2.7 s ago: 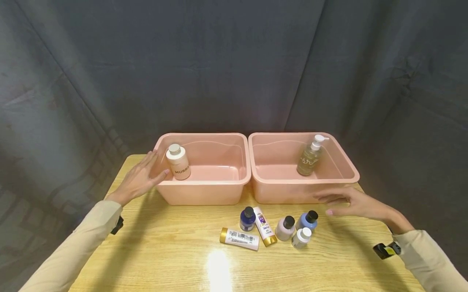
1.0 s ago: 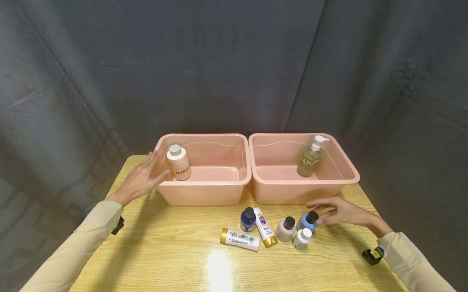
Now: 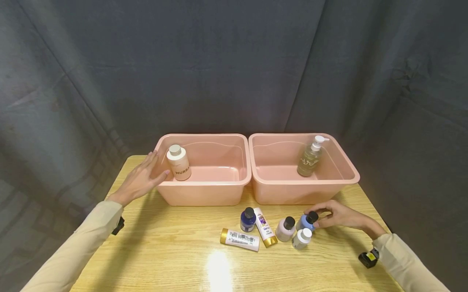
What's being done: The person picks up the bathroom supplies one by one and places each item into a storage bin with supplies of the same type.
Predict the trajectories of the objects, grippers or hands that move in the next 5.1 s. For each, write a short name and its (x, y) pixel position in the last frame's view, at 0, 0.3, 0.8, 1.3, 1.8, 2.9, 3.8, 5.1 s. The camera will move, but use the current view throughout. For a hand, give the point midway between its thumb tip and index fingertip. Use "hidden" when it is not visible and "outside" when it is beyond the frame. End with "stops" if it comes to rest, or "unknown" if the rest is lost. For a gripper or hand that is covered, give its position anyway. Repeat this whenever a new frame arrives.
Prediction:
light blue bottle with black cap: (308, 222) (308, 222) (308, 221) (308, 218) (310, 216) (315, 207) (312, 201) (303, 191)
right hand: (316, 221) (316, 221) (316, 219) (316, 216) (319, 213) (326, 201) (324, 193) (313, 182)

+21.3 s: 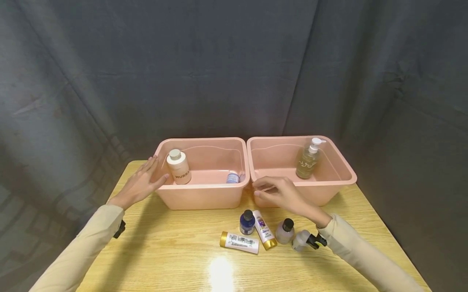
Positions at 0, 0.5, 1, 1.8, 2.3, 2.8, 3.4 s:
right hand: (257, 191) (265, 197) (271, 203) (278, 210) (282, 217) (287, 223) (289, 227)

